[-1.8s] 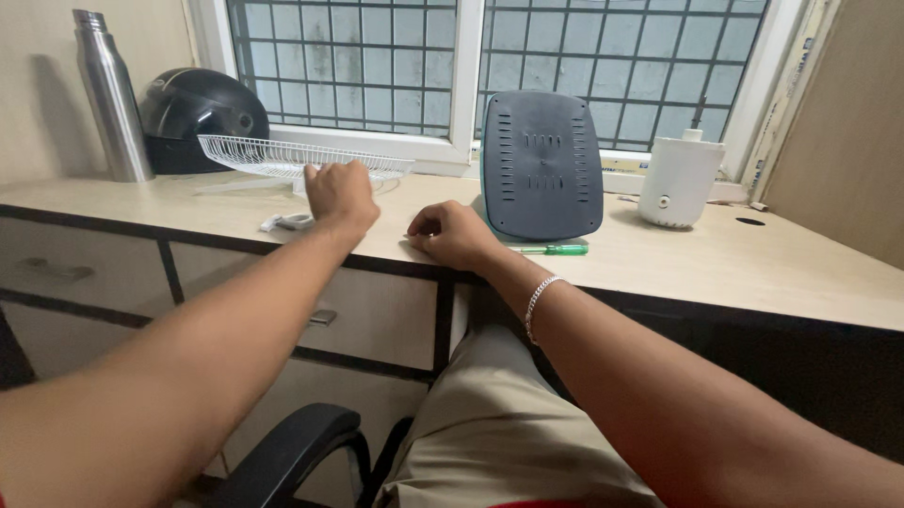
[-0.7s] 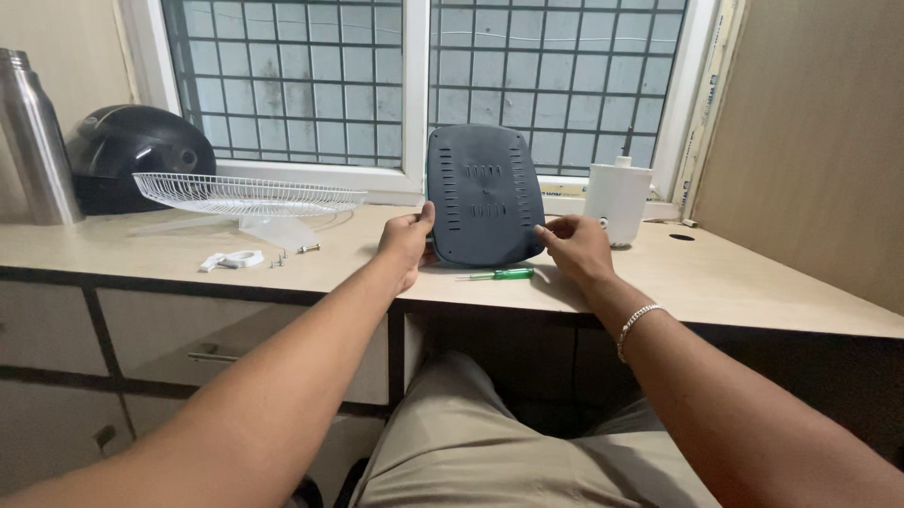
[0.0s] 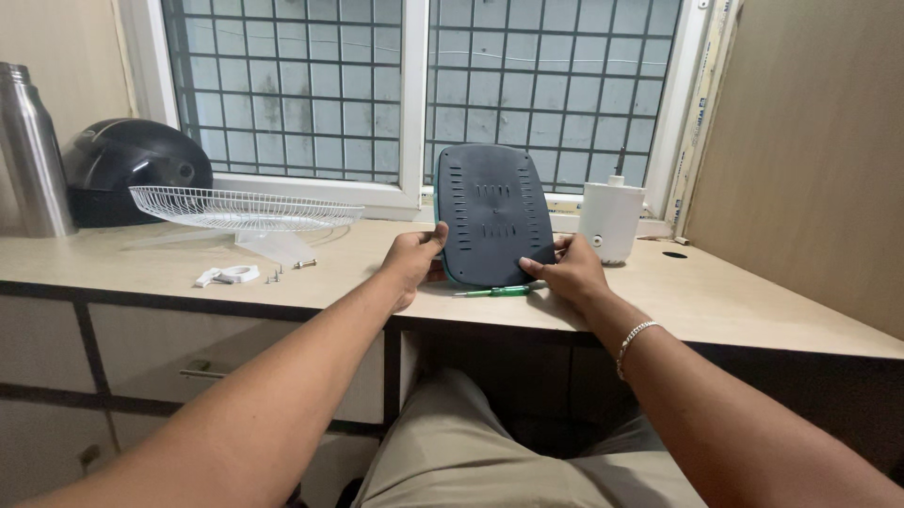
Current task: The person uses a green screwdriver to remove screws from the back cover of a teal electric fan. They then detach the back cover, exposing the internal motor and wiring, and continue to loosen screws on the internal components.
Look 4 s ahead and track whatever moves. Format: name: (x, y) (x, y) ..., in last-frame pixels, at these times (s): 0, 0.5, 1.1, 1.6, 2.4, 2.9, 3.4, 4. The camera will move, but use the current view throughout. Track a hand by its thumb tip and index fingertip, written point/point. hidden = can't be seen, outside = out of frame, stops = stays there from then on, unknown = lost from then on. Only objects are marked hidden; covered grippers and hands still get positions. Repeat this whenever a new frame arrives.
left hand: (445, 223)/(457, 243) (439, 223)/(446, 239) (455, 230)/(426, 191) (432, 221)/(433, 188) (449, 241)/(446, 235) (473, 253)/(460, 234) (471, 248)/(460, 236) (474, 255)/(471, 242)
right hand: (524, 263)/(554, 250) (522, 261)/(553, 248) (525, 251)/(544, 238) (524, 243)/(551, 232) (525, 255)/(544, 255) (510, 262)/(524, 261) (481, 276)/(484, 233) (481, 277)/(480, 236)

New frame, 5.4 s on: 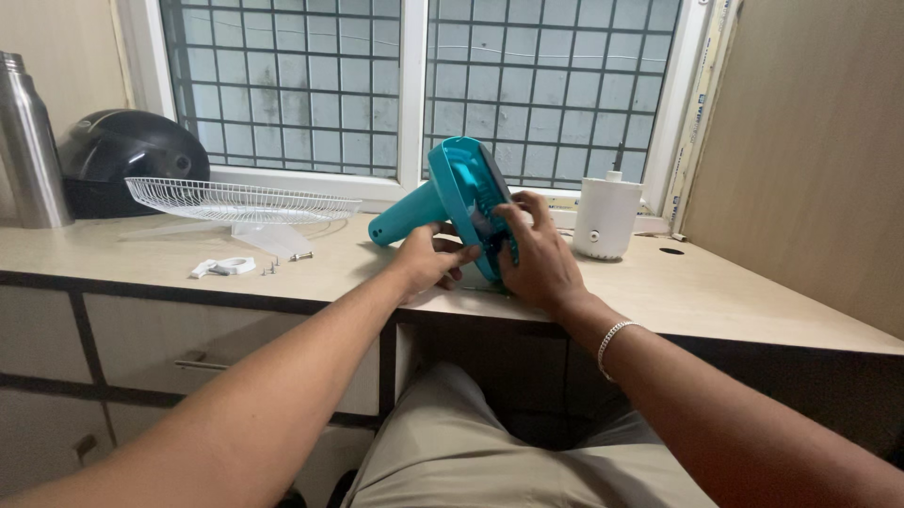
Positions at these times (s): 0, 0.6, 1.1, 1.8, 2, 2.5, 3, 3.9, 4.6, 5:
teal fan base housing: (455, 202) (467, 211) (489, 209) (507, 208) (508, 207) (508, 209) (506, 206) (508, 209) (491, 206) (521, 211)
black vented cover plate: (497, 198) (564, 196) (623, 266) (630, 285) (651, 284) (733, 280) stops
green screwdriver: (510, 290) (510, 290) (510, 290) (510, 290) (510, 290) (510, 290) (510, 290) (591, 232) (549, 227) (528, 228)
left hand: (479, 252)/(464, 237) (489, 257)/(463, 237) (465, 249)/(459, 242) (463, 239)/(444, 226) (463, 239)/(440, 224) (463, 241)/(443, 228) (462, 238)/(442, 226) (460, 256)/(441, 195) (432, 218)/(402, 196) (475, 257)/(489, 231)
right hand: (506, 249)/(500, 208) (581, 231)/(614, 173) (681, 267)/(705, 249) (605, 292)/(623, 289) (627, 304)/(641, 300) (688, 286)/(697, 284) (593, 248)/(601, 250) (612, 217)/(594, 243) (552, 219)/(546, 237) (536, 224)/(539, 217)

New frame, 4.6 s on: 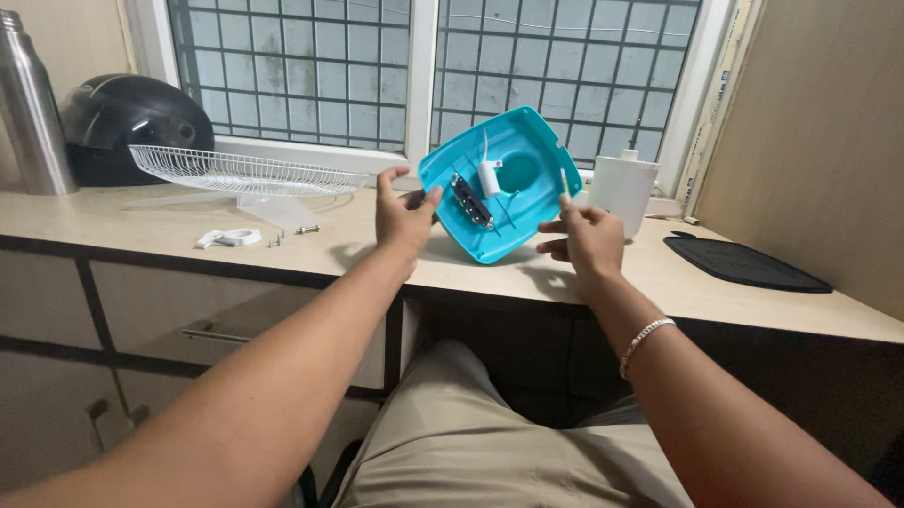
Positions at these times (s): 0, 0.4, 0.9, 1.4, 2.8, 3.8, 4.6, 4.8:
teal fan base housing: (501, 183) (532, 189) (530, 194) (529, 191) (522, 187) stops
green screwdriver: (568, 200) (547, 198) (554, 224) (546, 223) (542, 201) (537, 210) (526, 212) (527, 211)
left hand: (441, 194)/(411, 171) (483, 235)/(498, 209) (497, 240)/(500, 224) (496, 236)/(499, 222) (495, 229)/(494, 215) stops
right hand: (564, 198)/(556, 216) (548, 203)/(550, 196) (528, 210)/(531, 219) (524, 216)/(525, 224) (525, 191)/(528, 206) (518, 204)/(528, 213) (501, 217)/(513, 217) (502, 220)/(513, 215)

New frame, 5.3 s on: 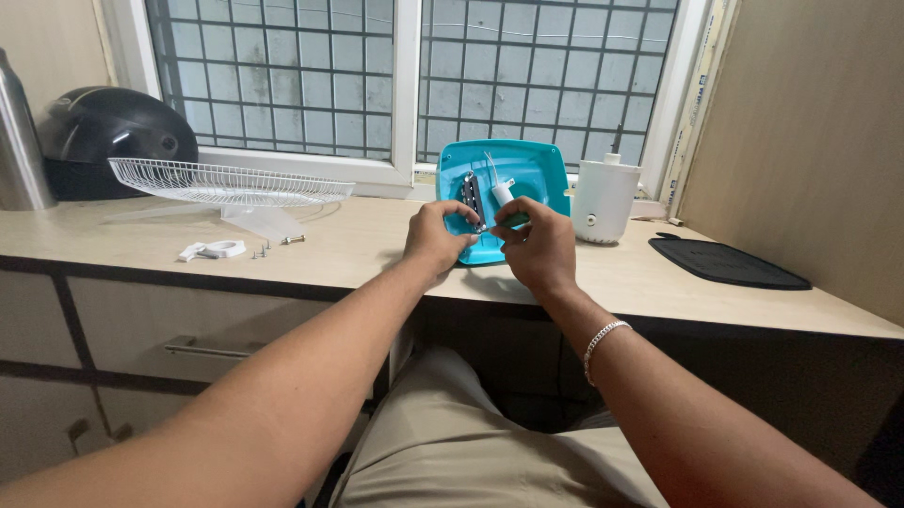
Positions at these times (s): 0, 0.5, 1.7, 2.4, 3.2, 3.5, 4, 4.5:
right hand: (493, 233)/(501, 221) (497, 223)/(513, 197) (503, 216)/(517, 206) (500, 210)/(513, 204) (495, 212)/(509, 207) (493, 211)/(509, 207) (495, 213)/(510, 207) (492, 218)/(505, 213)

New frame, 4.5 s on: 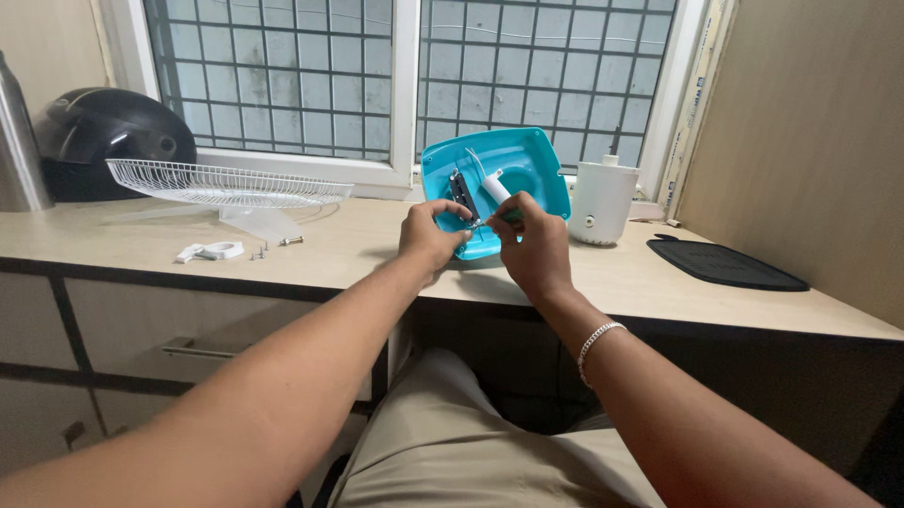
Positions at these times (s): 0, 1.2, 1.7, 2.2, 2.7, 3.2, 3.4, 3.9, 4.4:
right hand: (489, 218)/(502, 213) (488, 217)/(493, 195) (498, 212)/(497, 189) (503, 213)/(505, 177) (496, 213)/(503, 179) (502, 214)/(499, 183) (501, 217)/(497, 184) (500, 214)/(491, 183) (496, 216)/(498, 179)

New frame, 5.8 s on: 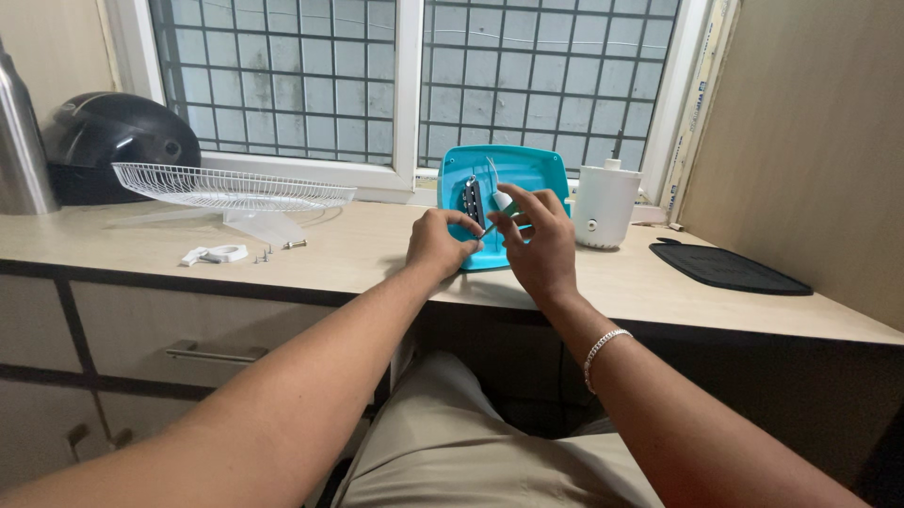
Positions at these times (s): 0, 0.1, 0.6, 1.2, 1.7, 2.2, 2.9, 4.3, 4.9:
green screwdriver: (506, 214) (506, 215) (509, 211) (514, 240) (520, 233) (517, 225) (515, 223) (503, 224) (497, 227)
right hand: (497, 218)/(499, 187) (500, 218)/(502, 182) (506, 215)/(510, 189) (529, 224)/(528, 238) (522, 219)/(526, 232) (499, 220)/(512, 224) (495, 223)/(511, 222) (489, 234)/(489, 195) (494, 232)/(485, 201)

